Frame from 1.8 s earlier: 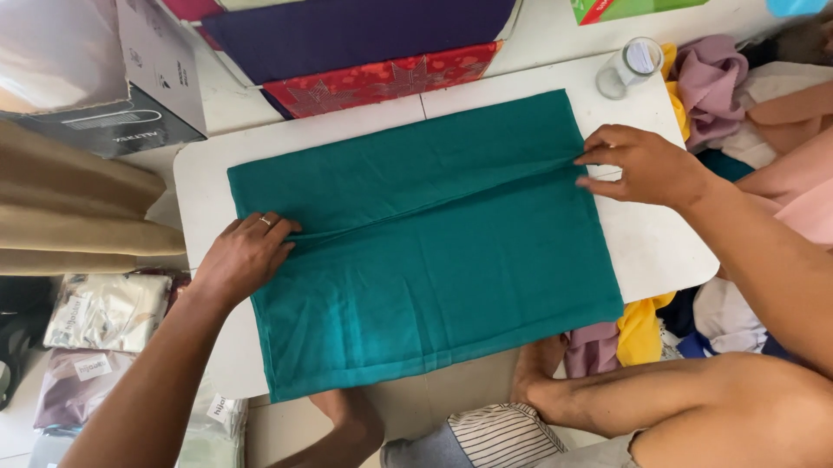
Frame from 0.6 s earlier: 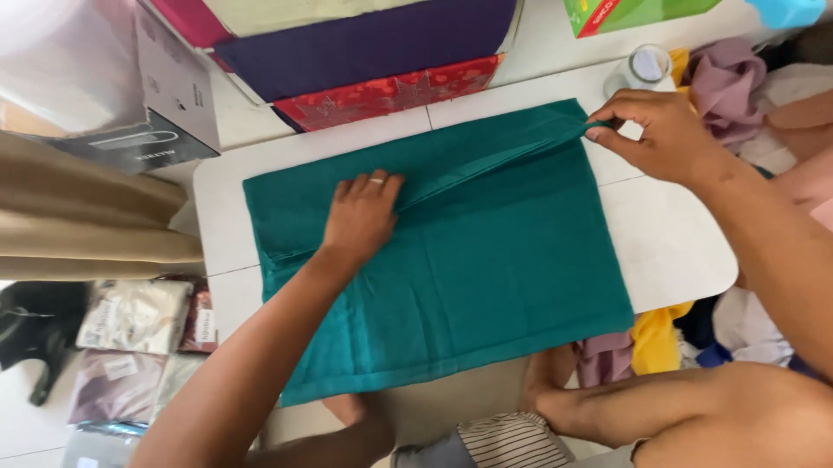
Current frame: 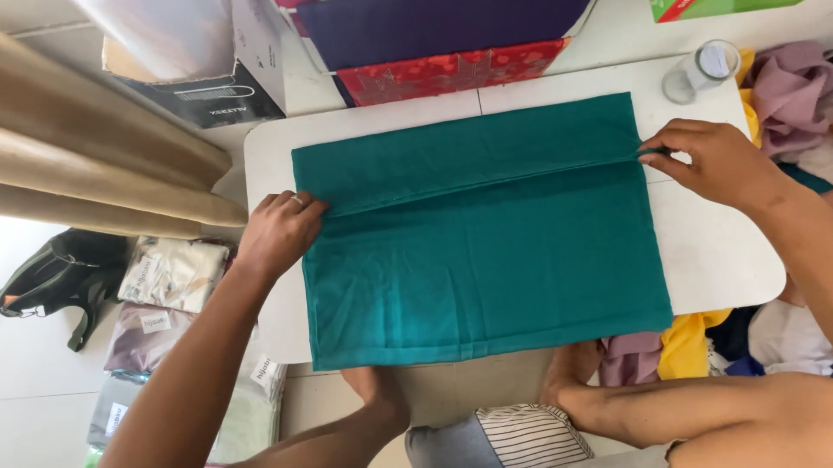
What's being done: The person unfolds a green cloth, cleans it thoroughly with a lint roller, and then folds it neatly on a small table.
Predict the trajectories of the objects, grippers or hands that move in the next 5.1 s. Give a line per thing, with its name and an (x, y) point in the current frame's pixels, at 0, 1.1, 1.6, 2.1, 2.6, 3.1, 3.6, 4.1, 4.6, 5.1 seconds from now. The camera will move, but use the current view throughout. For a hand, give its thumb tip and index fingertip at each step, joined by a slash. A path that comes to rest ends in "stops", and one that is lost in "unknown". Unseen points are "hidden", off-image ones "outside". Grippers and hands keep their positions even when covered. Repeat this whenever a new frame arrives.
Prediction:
green cloth: (479, 241) (474, 241) (475, 246) (473, 239) (474, 221) (474, 239) stops
blue lint roller: outside outside outside outside outside outside (761, 127) (661, 301) (642, 272) (494, 255)
left hand: (316, 216)/(321, 203) (354, 206)/(354, 178) (377, 226)/(356, 166) (374, 220)/(354, 157) (376, 204)/(357, 142) (366, 214)/(370, 177) (375, 275)/(382, 244) (343, 316)/(344, 297) (335, 328)/(340, 313) (327, 327)/(330, 311)
right hand: (648, 161)/(650, 155) (567, 168)/(574, 139) (547, 190)/(552, 121) (553, 183)/(557, 113) (552, 163)/(557, 95) outside (781, 200)/(791, 140) (691, 306)/(682, 277) (693, 289)/(662, 261) (533, 264)/(507, 244)

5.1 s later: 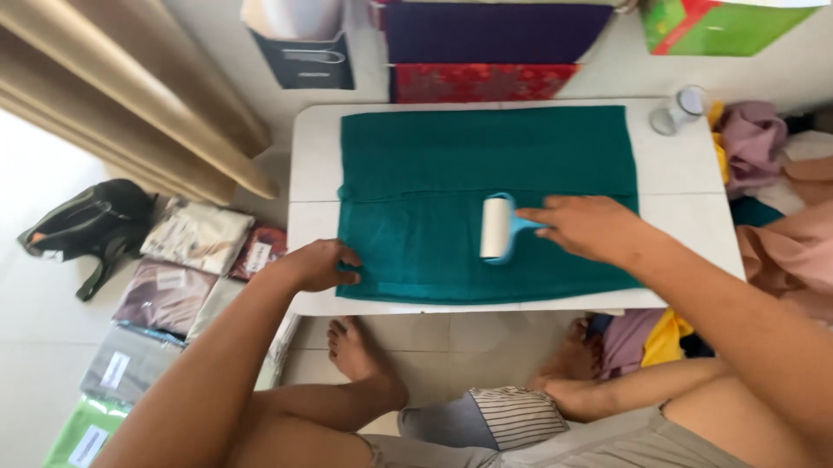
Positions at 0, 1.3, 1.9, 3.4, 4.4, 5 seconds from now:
blue lint roller: (508, 227) (530, 230) (576, 233) (659, 269) (408, 281) (680, 268)
left hand: (353, 278)/(354, 268) (346, 269)/(347, 255) (341, 251)/(343, 245) (337, 289)/(350, 232) (351, 284)/(343, 245) (351, 292)/(345, 237)
right hand: (541, 234)/(520, 218) (569, 236)/(540, 219) (614, 233)/(585, 220) (704, 276)/(664, 254) (445, 288)/(419, 271) (730, 278)/(686, 256)

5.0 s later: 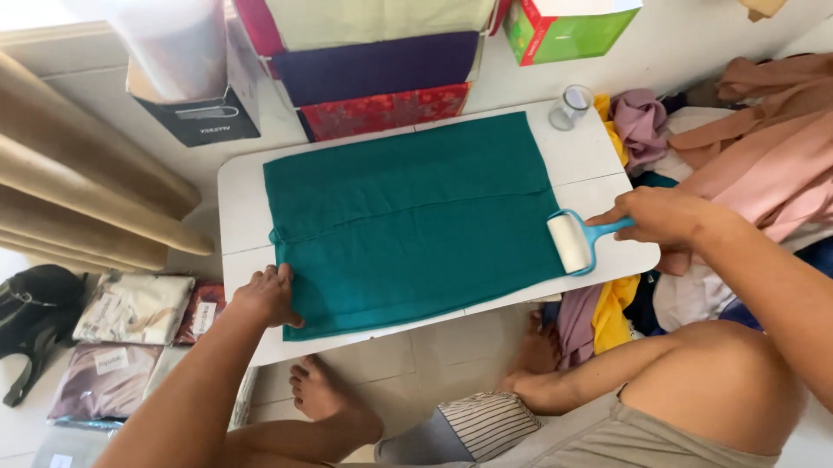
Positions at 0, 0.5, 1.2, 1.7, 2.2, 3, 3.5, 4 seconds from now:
blue lint roller: (583, 239) (538, 178) (522, 159) (530, 164) (494, 173) (474, 173) (472, 178) (434, 178)
left hand: (298, 328)/(283, 276) (332, 233)/(335, 207) (295, 224)/(312, 205) (307, 241)/(315, 219) (324, 220)/(320, 187) (319, 231)/(314, 197) stops
right hand: (623, 239)/(586, 227) (558, 179)/(554, 171) (544, 159)/(543, 152) (553, 158)/(554, 158) (516, 168)/(518, 170) (495, 164)/(501, 165) (490, 169)/(496, 167) (456, 171)/(465, 175)

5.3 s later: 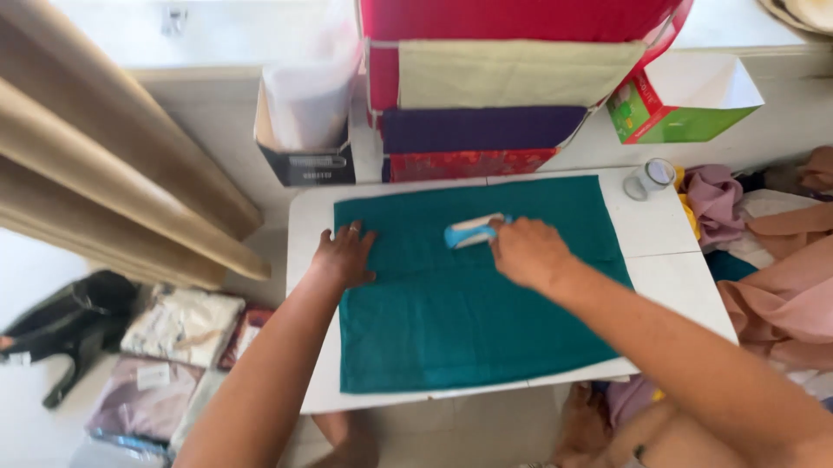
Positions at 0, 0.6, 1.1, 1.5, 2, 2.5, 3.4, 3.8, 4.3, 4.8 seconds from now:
blue lint roller: (479, 233) (460, 252) (453, 247) (445, 235) (442, 211) (443, 253) (410, 276) (373, 202) (356, 272) (338, 217)
left hand: (372, 277)/(371, 238) (398, 263)/(388, 223) (402, 270)/(401, 230) (404, 251)/(395, 223) (409, 257)/(390, 225) (349, 265)/(332, 235) (327, 264)/(320, 234) (322, 265)/(313, 236) (295, 262)/(294, 236) (287, 270)/(285, 237)
right hand: (497, 248)/(500, 239) (464, 267)/(471, 249) (452, 273)/(460, 247) (449, 270)/(454, 244) (445, 244)/(449, 220) (448, 280)/(451, 257) (414, 306)/(420, 280) (376, 224)/(382, 203) (362, 302)/(370, 273) (335, 251)/(348, 225)

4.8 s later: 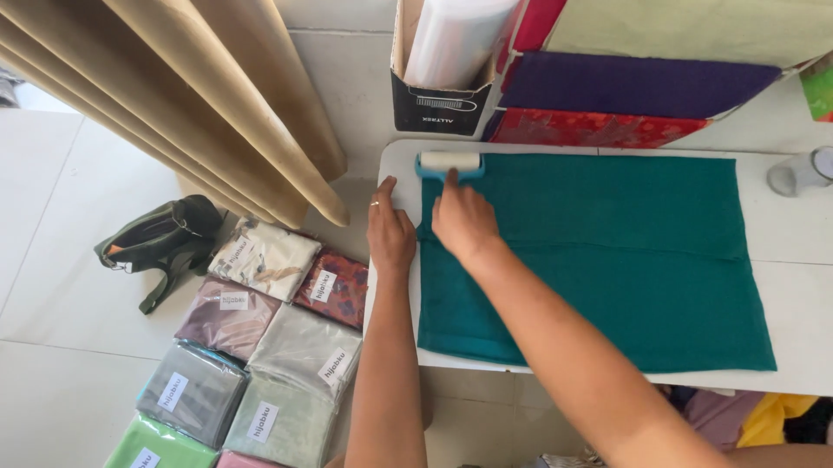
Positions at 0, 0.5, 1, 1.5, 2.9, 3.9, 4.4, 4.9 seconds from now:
blue lint roller: (450, 168) (446, 291) (454, 318) (600, 329) (481, 284) (737, 267) outside outside
left hand: (391, 214)/(395, 180) (395, 226)/(407, 198) (416, 298)/(436, 268) (426, 355)/(444, 294) (422, 278)/(434, 240) (426, 275)/(443, 240) (496, 333)/(506, 305) (530, 337)/(532, 310)
right hand: (444, 202)/(457, 177) (448, 344)/(461, 303) (506, 353)/(480, 331) (678, 356)/(641, 340) (538, 297)/(507, 284) outside/(798, 269) outside (795, 305)/outside

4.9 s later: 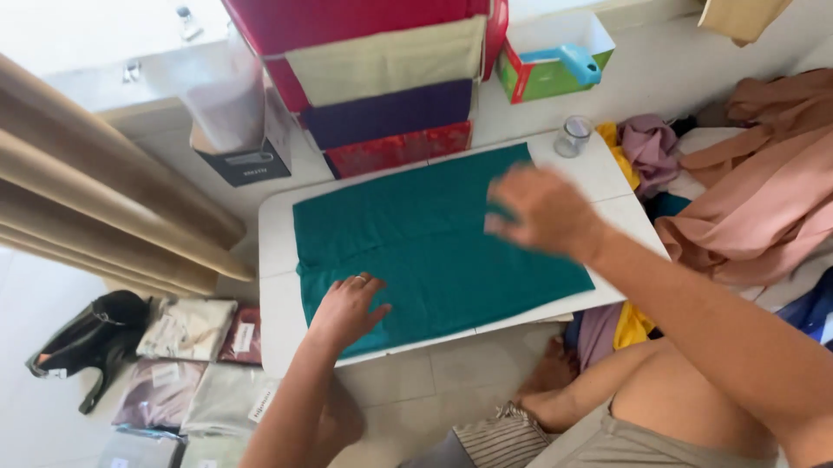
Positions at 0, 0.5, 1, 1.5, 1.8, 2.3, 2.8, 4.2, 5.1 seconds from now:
green cloth: (432, 254) (432, 254) (439, 274) (441, 260) (436, 251) (426, 248) (424, 247) (432, 257) (432, 257)
blue lint roller: (568, 58) (568, 58) (568, 58) (568, 58) (568, 58) (568, 58) (568, 58) (568, 58) (449, 204)
left hand: (384, 313)/(379, 291) (346, 376)/(348, 343) (329, 379)/(335, 372) (309, 302)/(307, 292) (310, 264)/(307, 256) (300, 233)/(301, 229) (299, 233)/(297, 232) (374, 276)/(357, 229) (377, 268)/(383, 237)
right hand: (499, 218)/(507, 188) (578, 318)/(547, 289) (591, 313)/(579, 310) (576, 244)/(568, 237) (561, 214)/(557, 205) (531, 185)/(528, 183) (525, 184)/(521, 184) (489, 223)/(489, 199) (475, 189)/(463, 176)

